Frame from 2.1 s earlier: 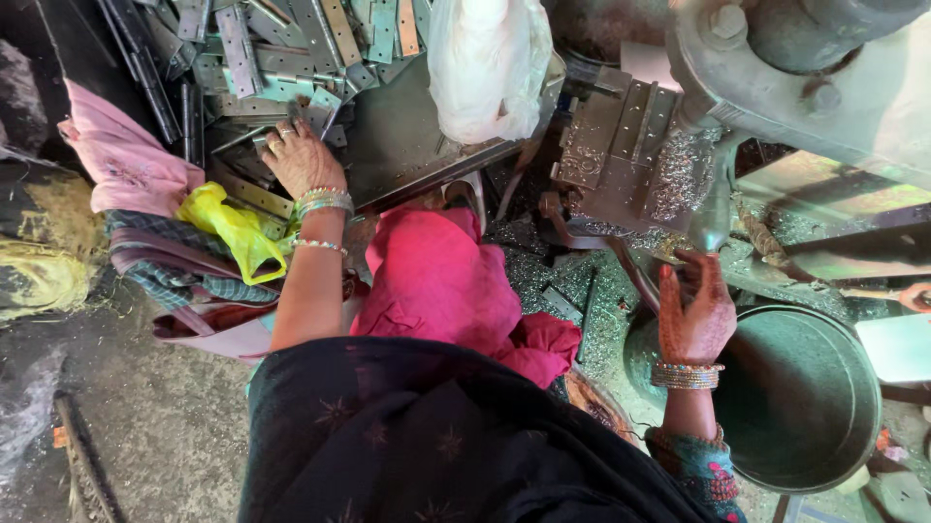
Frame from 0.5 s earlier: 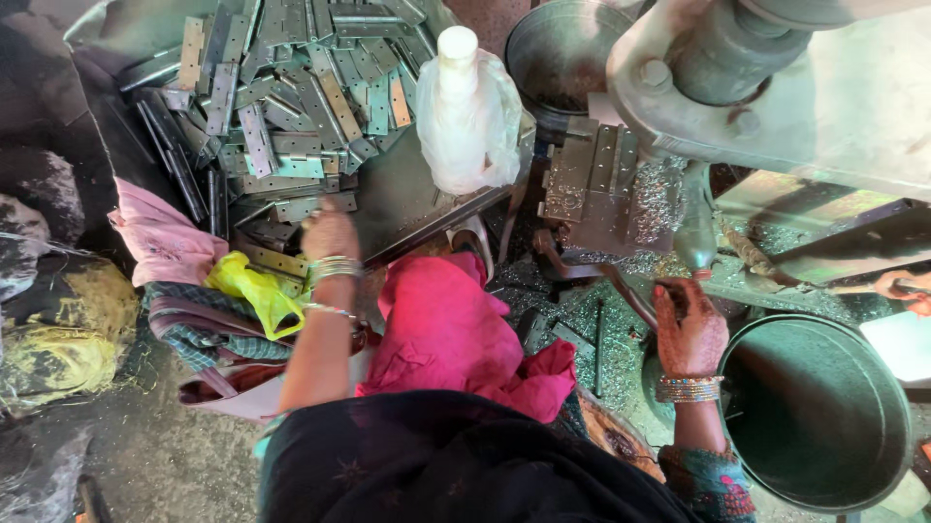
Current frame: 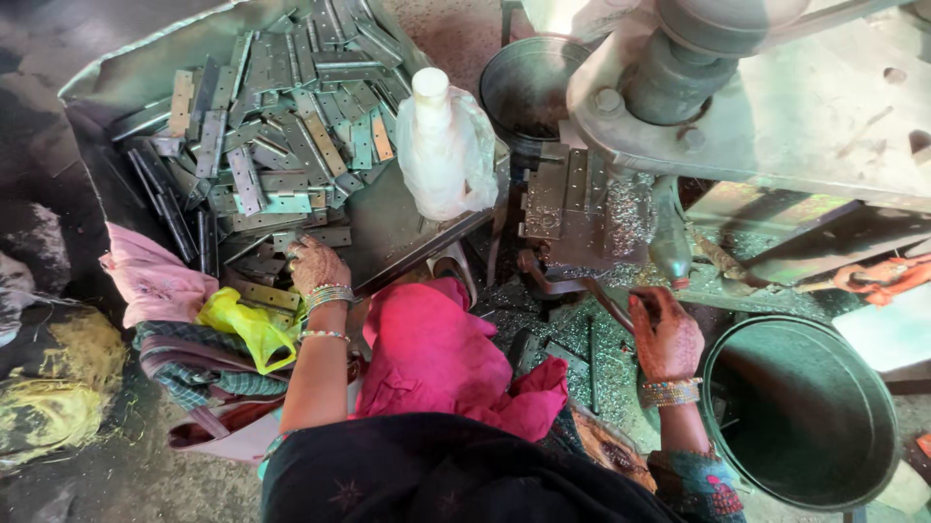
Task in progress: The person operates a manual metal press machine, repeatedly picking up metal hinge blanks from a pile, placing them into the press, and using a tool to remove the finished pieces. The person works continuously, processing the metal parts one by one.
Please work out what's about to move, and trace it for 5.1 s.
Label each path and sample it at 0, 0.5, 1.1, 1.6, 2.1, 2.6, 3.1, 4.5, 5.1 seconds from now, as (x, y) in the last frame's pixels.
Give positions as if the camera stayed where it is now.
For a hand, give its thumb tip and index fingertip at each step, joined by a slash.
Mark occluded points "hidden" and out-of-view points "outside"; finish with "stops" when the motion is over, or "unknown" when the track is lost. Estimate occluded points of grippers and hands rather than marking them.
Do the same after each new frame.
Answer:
bent metal lever handle: (604, 298) (608, 305) (606, 302) (610, 306) (607, 303) (605, 311) (594, 343) (597, 341) (614, 318)
brownish steel hinge: (317, 237) (317, 237) (317, 237) (350, 224) (432, 229) (576, 243) (591, 228) (596, 195) (592, 230)
left hand: (330, 256)/(301, 239) (320, 249)/(302, 248) (317, 249)/(304, 235) (362, 229)/(360, 229) (402, 235)/(404, 224) (569, 280)/(563, 276) (572, 265)/(567, 257) (577, 213)/(573, 208) (613, 232)/(608, 220)
right hand: (633, 300)/(640, 293) (634, 302)/(638, 297) (640, 298)/(649, 295) (639, 301)/(649, 301) (632, 306)/(643, 304) (614, 321)/(630, 312) (591, 370)/(610, 366) (594, 367)/(610, 367) (629, 301)/(640, 293)

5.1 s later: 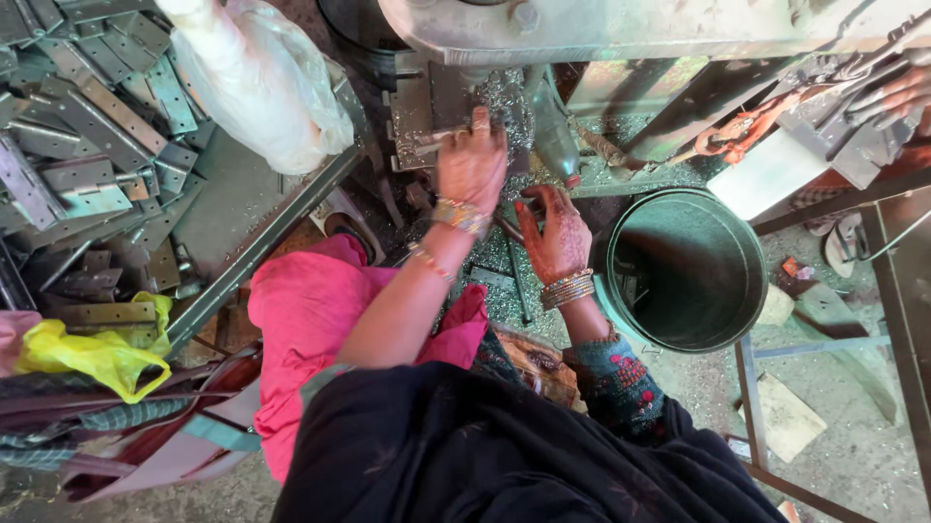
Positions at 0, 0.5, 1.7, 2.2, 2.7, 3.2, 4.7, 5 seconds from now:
bent metal lever handle: (508, 228) (507, 225) (499, 227) (509, 250) (508, 251) (507, 239) (507, 254) (501, 258)
brownish steel hinge: (454, 137) (455, 106) (452, 149) (454, 134) (452, 135) (452, 122) (453, 105) (441, 95)
left hand: (494, 136)/(487, 123) (463, 132)/(461, 113) (465, 204)/(465, 195) (462, 185)/(456, 182) (459, 178)/(453, 181) (464, 167)/(457, 170) (464, 144)/(455, 137) (452, 118)/(442, 109)
right hand: (518, 207)/(528, 195) (525, 206)/(534, 196) (511, 218)/(523, 207) (503, 270)/(522, 272) (509, 267)/(526, 264) (508, 267)/(527, 267) (503, 279)/(522, 272) (507, 278)/(524, 277)

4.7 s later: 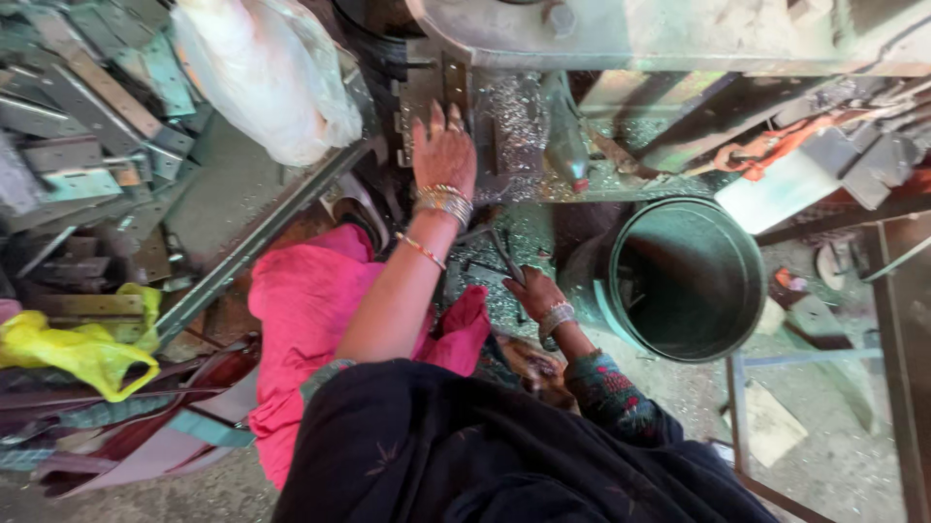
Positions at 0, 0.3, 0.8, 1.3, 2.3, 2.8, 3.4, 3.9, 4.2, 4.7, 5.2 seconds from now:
bent metal lever handle: (505, 256) (498, 260) (497, 233) (505, 210) (508, 214) (511, 233) (501, 259) (502, 261) (503, 255) (502, 248) (508, 263)
dark steel hinge: hidden hidden hidden hidden (355, 174) (463, 152) (450, 131) (450, 128) (454, 108) (452, 91) (452, 98)
left hand: (467, 143)/(458, 134) (456, 116)/(446, 106) (438, 129)/(433, 107) (159, 124)/(125, 101) (335, 211)/(340, 183) (469, 188)/(464, 167) (464, 168)/(450, 158) (460, 169)/(451, 160) (467, 147)/(458, 136) (466, 143)/(461, 138) (458, 128)/(453, 121)
right hand: (501, 281)/(519, 275) (504, 280)/(521, 279) (518, 235)/(530, 224) (536, 192)/(549, 193) (533, 206)/(545, 208) (527, 262)/(537, 243) (507, 282)/(523, 279) (503, 282)/(517, 279) (509, 274)/(525, 274) (503, 275)/(518, 273) (501, 281)/(517, 280)

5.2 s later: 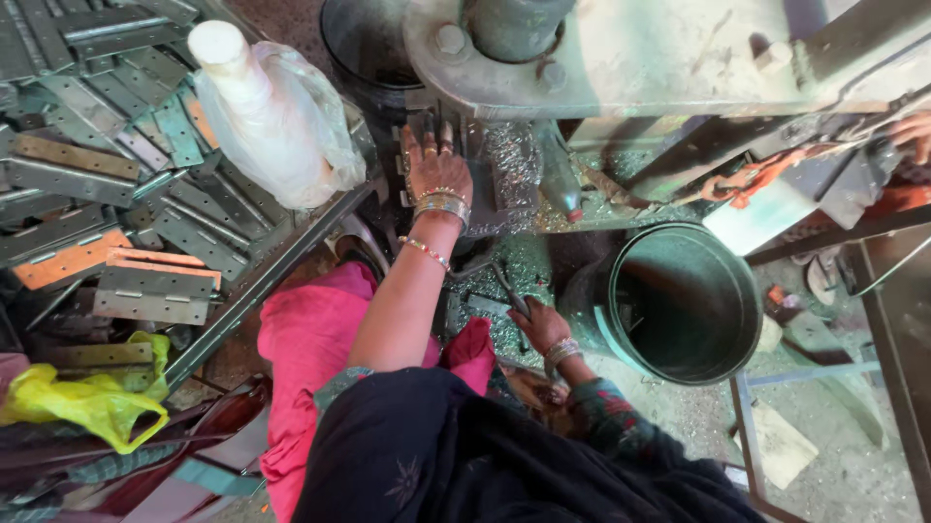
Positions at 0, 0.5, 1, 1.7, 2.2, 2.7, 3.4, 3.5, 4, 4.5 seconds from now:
bent metal lever handle: (509, 289) (515, 257) (508, 259) (503, 279) (503, 278) (505, 275) (506, 260) (502, 256) (492, 240) (515, 249)
dark steel hinge: (448, 137) (472, 219) (463, 178) (455, 164) (450, 153) (443, 142) (448, 123) stops
shiny steel hinge: hidden hidden hidden hidden hidden hidden (189, 231) (189, 231) (187, 222) (406, 243)
left hand: (454, 163)/(449, 156) (456, 251)/(461, 228) (475, 220)/(469, 211) (463, 204)/(455, 199) (458, 195)/(451, 188) (450, 184)/(441, 183) (369, 214)/(360, 211) (268, 224)/(261, 222) (186, 230)/(177, 224) (395, 252)/(377, 224)
right hand: (503, 307)/(519, 306) (520, 243)/(534, 234) (521, 251)/(531, 247) (505, 300)/(522, 298) (506, 296)/(521, 293) (512, 303)/(532, 297) (534, 263)/(546, 247) (531, 240)/(543, 230) (511, 218)/(525, 216) (433, 280)/(433, 256)

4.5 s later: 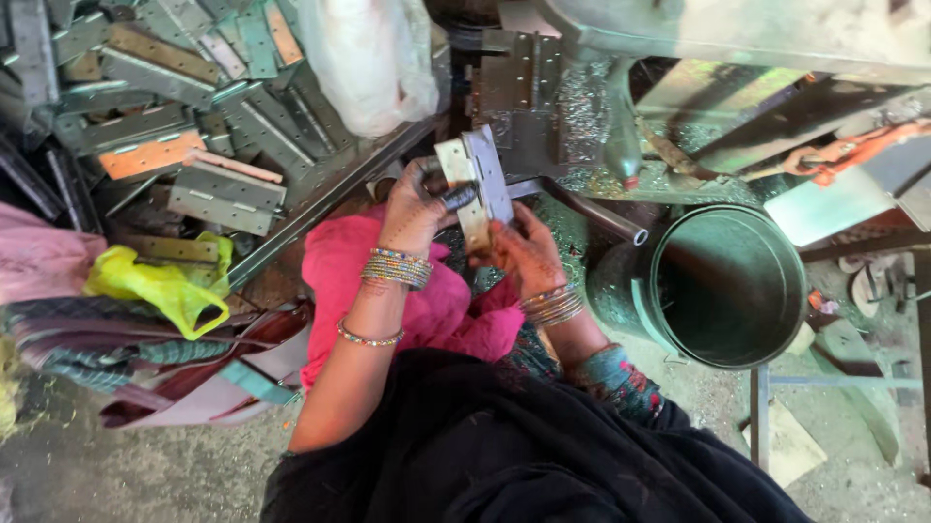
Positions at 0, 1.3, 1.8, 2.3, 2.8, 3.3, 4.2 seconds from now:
bent metal lever handle: (582, 206) (558, 238) (551, 240) (548, 248) (553, 242) (550, 248) (548, 252)
shiny steel hinge: (474, 183) (522, 122) (525, 107) (524, 102) (532, 88) (527, 87) (524, 90)
left hand: (461, 191)/(447, 160) (524, 160)/(514, 153) (532, 158)/(517, 145) (531, 163)/(515, 161) (532, 141)/(523, 137) (522, 137)/(515, 146) (522, 115)/(516, 108)
right hand: (495, 225)/(495, 202) (564, 267)/(580, 264) (553, 267)/(570, 270) stops

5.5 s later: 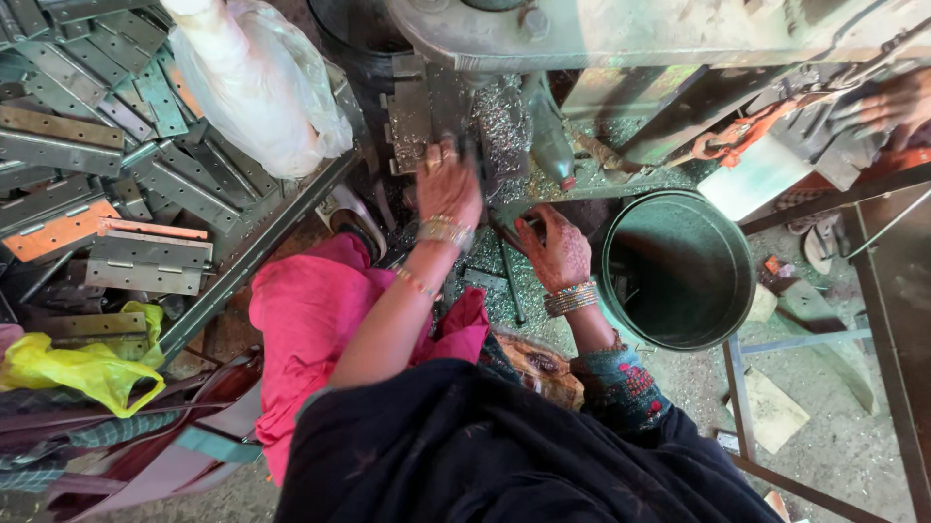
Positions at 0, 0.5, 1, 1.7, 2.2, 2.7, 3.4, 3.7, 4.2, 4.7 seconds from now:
bent metal lever handle: (508, 235) (501, 250) (501, 255) (505, 244) (502, 242) (496, 254) (490, 226) (483, 217) (491, 216) (505, 231)
shiny steel hinge: (460, 151) (442, 131) (444, 125) (449, 128) (445, 108) (434, 92) (447, 87) stops
grey steel hinge: hidden hidden hidden hidden hidden hidden (212, 156) (223, 150) (338, 204) (455, 165)
left hand: (464, 173)/(464, 144) (449, 165)/(445, 159) (454, 165)/(441, 144) (450, 168)/(447, 167) (456, 153)/(449, 147) (444, 118)/(434, 111) (234, 185)/(195, 171) (228, 173)/(199, 160) (304, 234)/(292, 197) (466, 206)/(464, 187)
right hand: (516, 223)/(529, 218) (501, 269)/(517, 267) (501, 271)/(520, 273) (507, 266)/(527, 264) (507, 276)/(525, 275) (503, 277)/(521, 274) (504, 213)/(517, 204) (499, 215)/(513, 211) (503, 215)/(518, 210) (504, 242)/(521, 222)

